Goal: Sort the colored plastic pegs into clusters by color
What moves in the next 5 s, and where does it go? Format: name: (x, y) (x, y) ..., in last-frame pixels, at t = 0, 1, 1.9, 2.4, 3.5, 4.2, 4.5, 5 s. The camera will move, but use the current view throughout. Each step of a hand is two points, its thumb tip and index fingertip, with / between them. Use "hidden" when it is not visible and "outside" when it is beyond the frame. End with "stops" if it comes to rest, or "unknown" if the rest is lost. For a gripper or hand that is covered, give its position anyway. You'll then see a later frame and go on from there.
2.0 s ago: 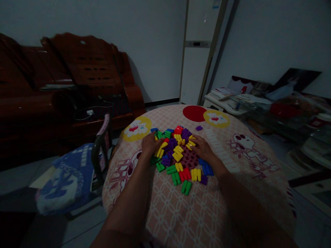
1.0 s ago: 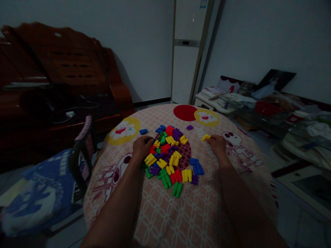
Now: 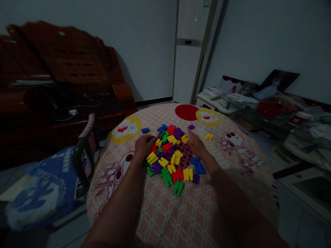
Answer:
yellow plastic peg block: (185, 139) (191, 142) (214, 137) (213, 138) (213, 138) (213, 138) (213, 138) hidden
yellow plastic peg block: (176, 158) (176, 158) (176, 158) (176, 158) (208, 138) (210, 140) (210, 140) hidden
yellow plastic peg block: (179, 154) (179, 154) (179, 154) (179, 154) (179, 154) (176, 154) (178, 152) (203, 138)
right hand: (188, 141)/(186, 132) (192, 142)/(189, 140) (216, 140)/(214, 136) (183, 147)/(181, 147) (212, 139)/(208, 137) (178, 155)/(178, 153) (179, 157)/(176, 151) (202, 141)/(198, 137)

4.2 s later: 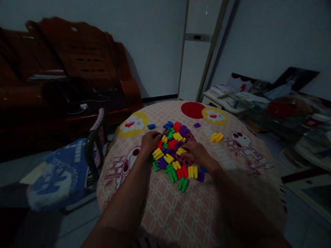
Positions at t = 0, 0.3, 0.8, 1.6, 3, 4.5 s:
yellow plastic peg block: (181, 151) (183, 149) (208, 137) (209, 135) hidden hidden
yellow plastic peg block: (176, 165) (176, 165) (176, 165) (176, 165) (209, 136) hidden
left hand: (159, 136)/(161, 135) (159, 136)/(161, 135) (159, 136)/(161, 135) (159, 136)/(160, 135) (159, 136)/(161, 135) (170, 138)/(169, 137)
right hand: (183, 153)/(183, 150) (184, 154)/(181, 148) (208, 140)/(204, 136) (209, 141)/(204, 137) (207, 140)/(208, 139) (203, 140)/(201, 142)

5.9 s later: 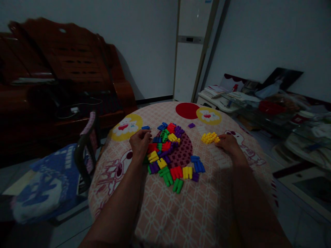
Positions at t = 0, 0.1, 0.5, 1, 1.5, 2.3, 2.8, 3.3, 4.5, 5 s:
yellow plastic peg block: (172, 138) (172, 138) (172, 138) (173, 138) (179, 144) (215, 140) (214, 141) hidden hidden hidden
yellow plastic peg block: (153, 157) (153, 157) (153, 157) (153, 157) (153, 157) (153, 157) (153, 157) (158, 157) (210, 144) (209, 146)
left hand: (150, 133)/(151, 132) (149, 133)/(150, 132) (152, 134)/(154, 133) (171, 143)/(176, 136) (178, 145)/(179, 142) (161, 136)/(162, 134) (162, 139)/(164, 135) (160, 160)/(164, 150) (177, 147)/(178, 142) (177, 148)/(178, 144)
right hand: (216, 144)/(216, 139) (215, 144)/(215, 140) (211, 141)/(215, 139) (214, 132)/(217, 131) (184, 143)/(182, 139) (218, 141)/(214, 140) (217, 139)/(212, 137) (199, 142)/(196, 143) (210, 143)/(212, 144) (211, 146)/(214, 144)

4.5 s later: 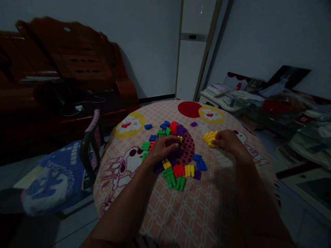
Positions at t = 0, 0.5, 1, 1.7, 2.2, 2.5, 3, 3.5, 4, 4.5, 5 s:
yellow plastic peg block: (189, 171) (189, 171) (189, 171) (190, 171) (203, 154) (229, 148) (227, 141) (222, 139) stops
left hand: (179, 145)/(180, 141) (179, 146)/(181, 142) (179, 146)/(180, 142) (166, 140)/(168, 140) (166, 138)/(167, 139) (166, 138)/(167, 139) (166, 138)/(167, 139) (166, 139)/(167, 139) (164, 137)/(165, 138) stops
right hand: (213, 141)/(214, 143) (213, 145)/(216, 143) (211, 147)/(215, 144) (190, 169)/(191, 165) (202, 150)/(201, 150) (233, 142)/(230, 144) (226, 141)/(225, 141) (222, 136)/(220, 137) (224, 131)/(222, 132) (183, 145)/(176, 138) (183, 145)/(178, 143)

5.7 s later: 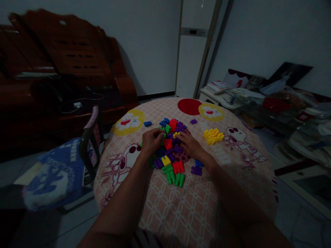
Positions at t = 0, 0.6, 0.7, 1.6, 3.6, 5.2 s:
yellow plastic peg block: (176, 135) (188, 142) (189, 143) (226, 143) (220, 142) hidden
yellow plastic peg block: (166, 161) (166, 161) (166, 161) (166, 161) (166, 161) (225, 141)
right hand: (183, 145)/(175, 136) (191, 143)/(187, 140) (190, 146)/(186, 139) (228, 140)/(228, 141) (218, 147)/(219, 148) (232, 141)/(228, 143)

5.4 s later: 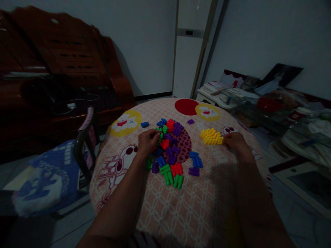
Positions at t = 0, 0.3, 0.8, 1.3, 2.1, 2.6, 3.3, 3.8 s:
yellow plastic peg block: (221, 141) (221, 143) (219, 149) (224, 142) (222, 140) (219, 139) stops
left hand: (159, 135)/(161, 135) (159, 135)/(161, 135) (159, 135)/(161, 135) (159, 135)/(161, 135) (159, 135)/(161, 135) (157, 134)/(159, 134) (151, 131)/(153, 129) (151, 132)/(152, 130)
right hand: (224, 141)/(222, 143) (224, 142)/(222, 143) (217, 147)/(222, 150) (224, 148)/(222, 142) (223, 141)/(220, 138) (221, 133)/(219, 134) (185, 145)/(183, 145) (181, 140)/(181, 140)

